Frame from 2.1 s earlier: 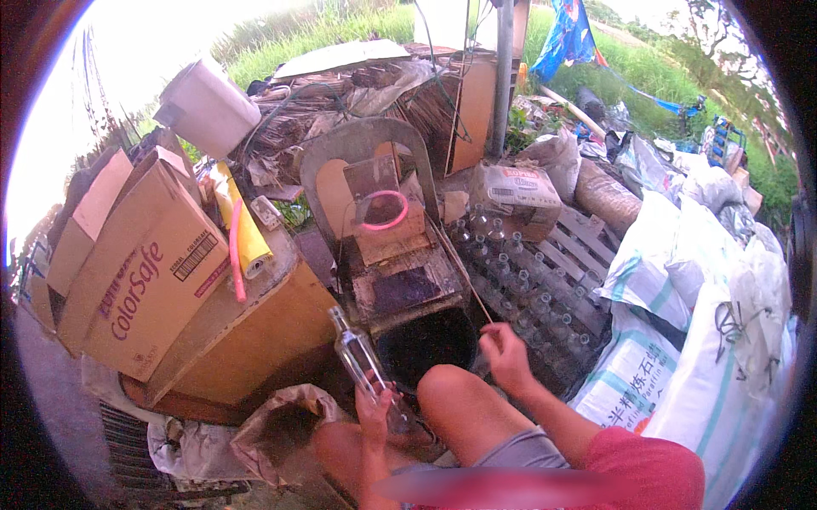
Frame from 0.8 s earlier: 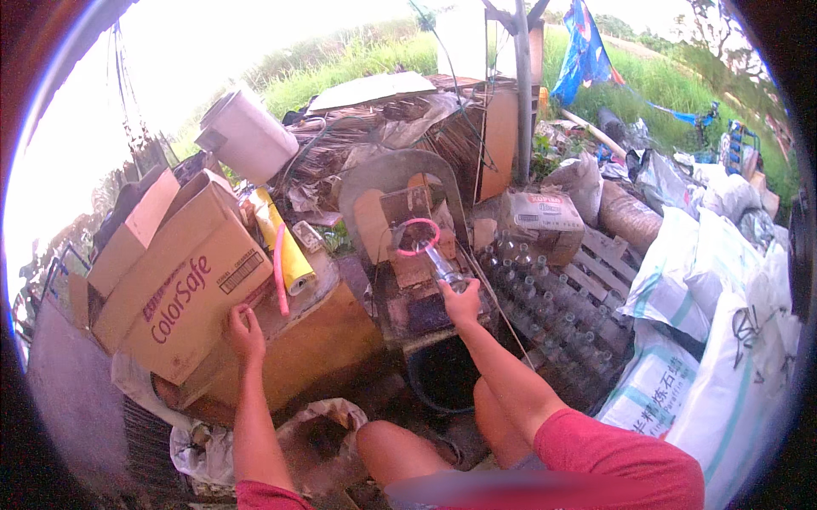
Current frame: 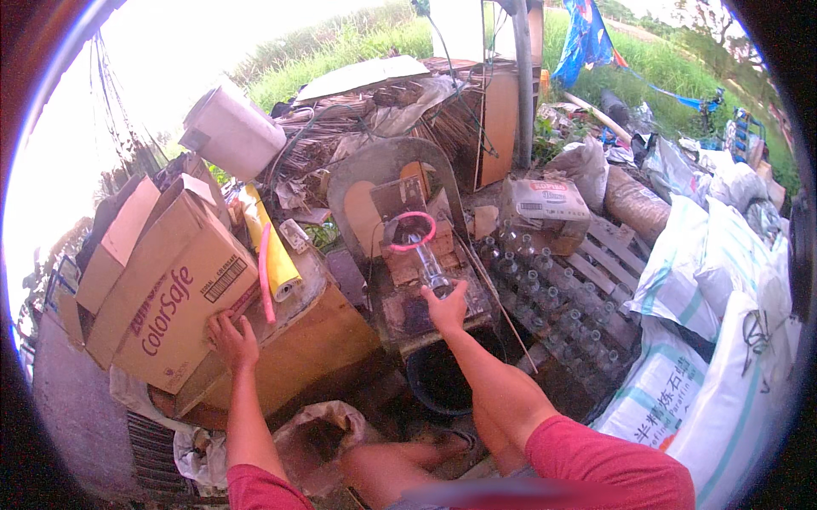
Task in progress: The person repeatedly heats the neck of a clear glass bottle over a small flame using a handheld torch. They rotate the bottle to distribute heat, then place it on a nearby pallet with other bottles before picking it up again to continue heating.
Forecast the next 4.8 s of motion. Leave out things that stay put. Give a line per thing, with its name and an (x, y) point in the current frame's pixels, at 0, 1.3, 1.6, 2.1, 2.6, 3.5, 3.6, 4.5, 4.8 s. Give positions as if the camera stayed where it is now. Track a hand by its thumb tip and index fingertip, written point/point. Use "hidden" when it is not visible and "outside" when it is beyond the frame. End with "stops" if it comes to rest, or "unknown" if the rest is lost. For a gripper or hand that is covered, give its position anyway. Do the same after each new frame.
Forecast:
left hand: (240, 318)/(227, 314) (238, 319)/(229, 321) (238, 319)/(230, 321) (239, 319)/(233, 321) (310, 312)/(289, 284) (330, 294)/(315, 271) stops
right hand: (424, 288)/(455, 282) (436, 278)/(443, 292) (432, 280)/(451, 282) (432, 281)/(457, 283) (443, 272)/(455, 285) (444, 273)/(452, 289) (441, 274)/(459, 285) (435, 279)/(459, 284) (443, 275)/(450, 285)

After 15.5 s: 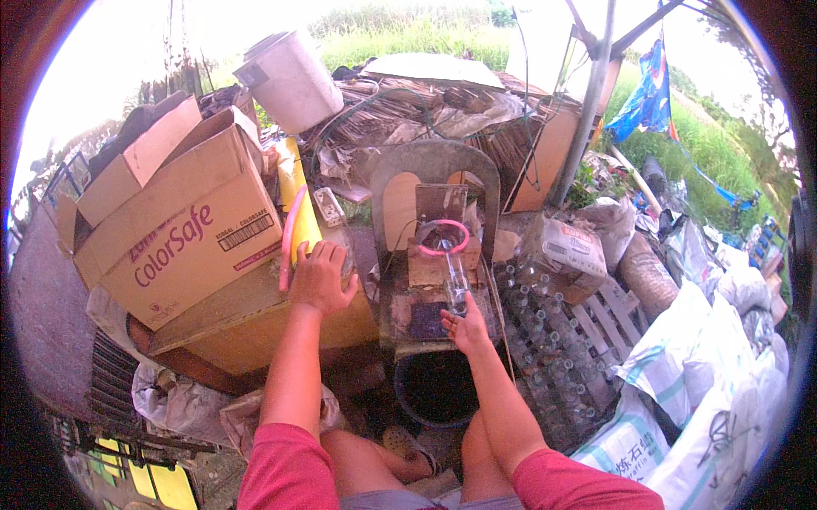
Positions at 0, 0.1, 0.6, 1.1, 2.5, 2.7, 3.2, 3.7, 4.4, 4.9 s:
right hand: (469, 292)/(455, 302) (467, 292)/(459, 303) (471, 291)/(461, 300) (466, 290)/(464, 303) (467, 290)/(463, 301) (474, 290)/(460, 300) (468, 291)/(459, 300) (464, 290)/(466, 301) (471, 286)/(476, 294) (460, 290)/(472, 303)

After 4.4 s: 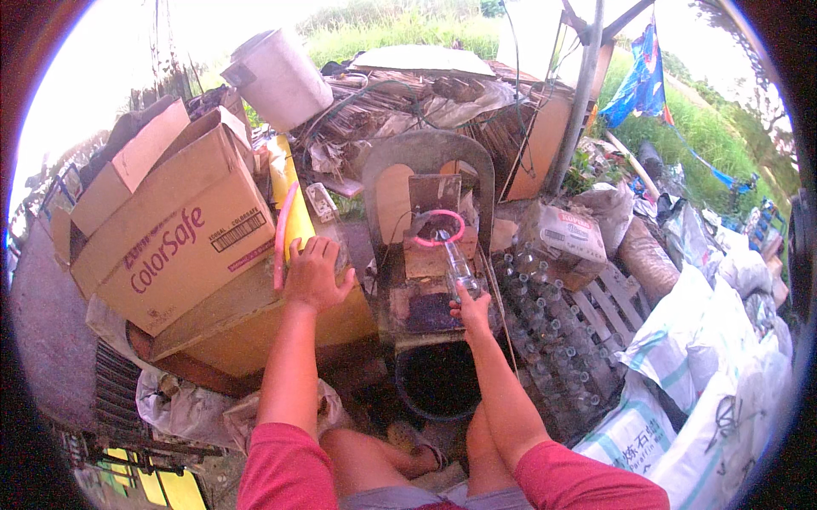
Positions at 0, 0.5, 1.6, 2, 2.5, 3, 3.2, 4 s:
right hand: (468, 276)/(475, 284) (458, 281)/(471, 293) (460, 282)/(457, 299) (454, 284)/(467, 295) (448, 287)/(475, 290) (451, 285)/(468, 291) (449, 285)/(472, 289) (463, 281)/(460, 295)

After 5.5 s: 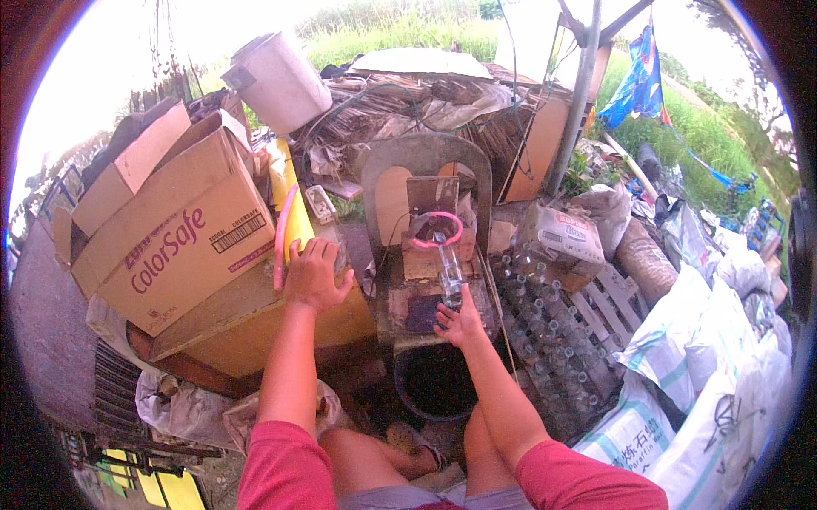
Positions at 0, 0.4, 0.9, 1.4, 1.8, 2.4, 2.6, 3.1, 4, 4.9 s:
right hand: (464, 283)/(450, 300) (457, 283)/(463, 295) (453, 282)/(465, 293) (459, 283)/(461, 297) (455, 283)/(460, 294) (449, 286)/(458, 296) (455, 285)/(449, 300) (458, 284)/(448, 293) (464, 283)/(452, 291) (461, 283)/(446, 300)

